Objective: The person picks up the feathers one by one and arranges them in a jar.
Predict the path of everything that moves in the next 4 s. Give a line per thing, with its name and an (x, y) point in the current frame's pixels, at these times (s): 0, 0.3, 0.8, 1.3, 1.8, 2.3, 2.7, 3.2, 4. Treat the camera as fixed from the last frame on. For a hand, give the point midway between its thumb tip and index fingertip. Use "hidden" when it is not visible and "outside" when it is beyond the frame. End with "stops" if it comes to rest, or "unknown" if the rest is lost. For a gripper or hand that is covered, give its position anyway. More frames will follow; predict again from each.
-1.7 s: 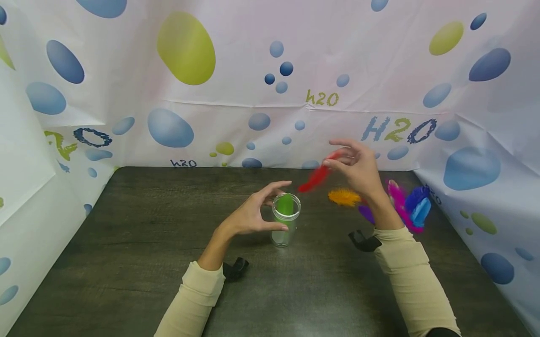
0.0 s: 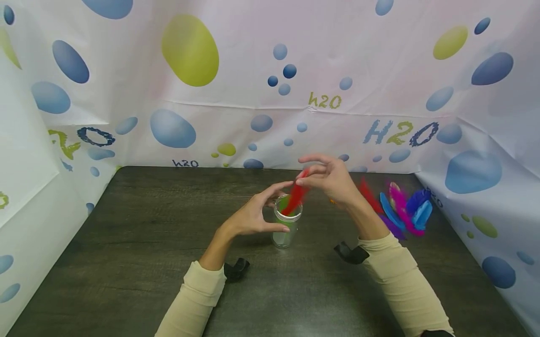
red feather: (296, 196) (293, 198) (291, 199) (290, 199) (290, 202) (289, 204) (291, 217) stops
right hand: (298, 171) (296, 173) (294, 176) (292, 176) (292, 176) (289, 182) (295, 174) (312, 167) (356, 155)

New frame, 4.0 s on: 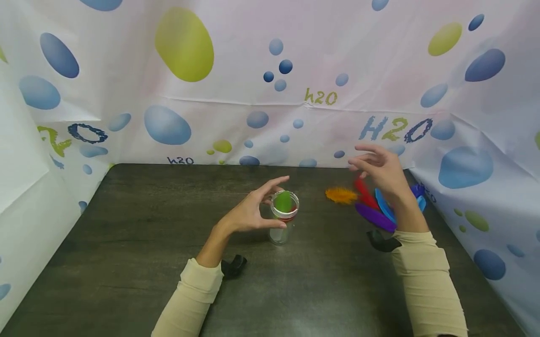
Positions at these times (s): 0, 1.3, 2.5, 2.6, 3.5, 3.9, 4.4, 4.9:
purple feather: (375, 218) (375, 218) (374, 223) (374, 224) (368, 206) (362, 202) (351, 192) (346, 192)
right hand: (352, 153) (366, 191) (365, 200) (365, 199) (368, 181) (366, 174) (361, 164) (360, 158)

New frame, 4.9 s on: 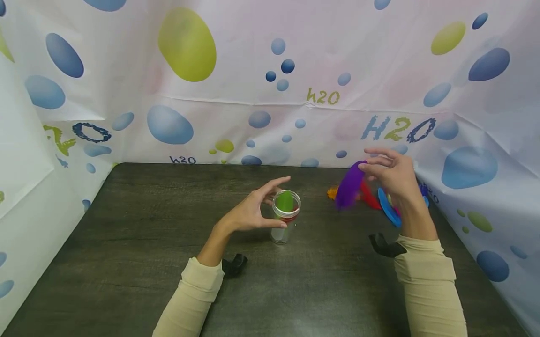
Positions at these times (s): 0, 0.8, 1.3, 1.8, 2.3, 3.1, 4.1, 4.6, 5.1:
purple feather: (350, 185) (335, 180) (322, 174) (308, 175) (299, 172) (286, 199) stops
right hand: (362, 158) (348, 147) (335, 143) (317, 142) (309, 139) (291, 168) (322, 166) (340, 172) (354, 178)

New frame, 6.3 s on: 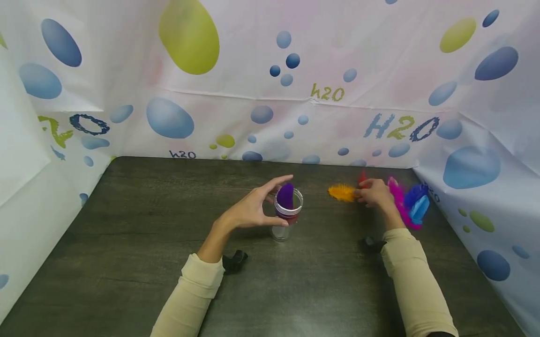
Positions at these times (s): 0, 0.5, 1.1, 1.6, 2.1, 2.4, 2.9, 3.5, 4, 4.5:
fluffy orange feather: (343, 193) (343, 192) (343, 191) (348, 184) (345, 182) (340, 179) (330, 180) (308, 182) (293, 190) (290, 198)
right hand: (358, 189) (355, 187) (355, 183) (358, 171) (354, 165) (350, 159) (339, 158) (314, 157) (299, 168) (294, 182)

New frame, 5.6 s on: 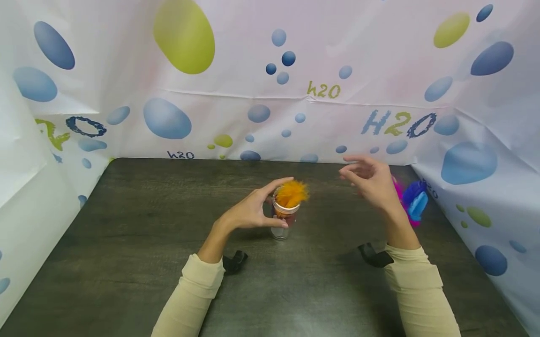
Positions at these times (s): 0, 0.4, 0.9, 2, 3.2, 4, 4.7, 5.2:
long light blue feather: (387, 205) (387, 205) (387, 205) (387, 205) (386, 209) (368, 187) (349, 170) (335, 161)
right hand: (342, 165) (356, 163) (370, 172) (380, 186) (379, 186) (376, 159) (369, 141) (359, 131)

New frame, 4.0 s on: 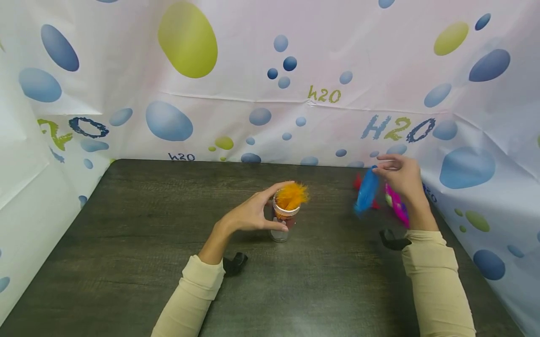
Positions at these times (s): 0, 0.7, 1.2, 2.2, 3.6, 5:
long light blue feather: (367, 192) (348, 175) (334, 167) (307, 172) (286, 202) (283, 206)
right hand: (376, 163) (368, 145) (359, 136) (325, 137) (289, 181) (340, 173)

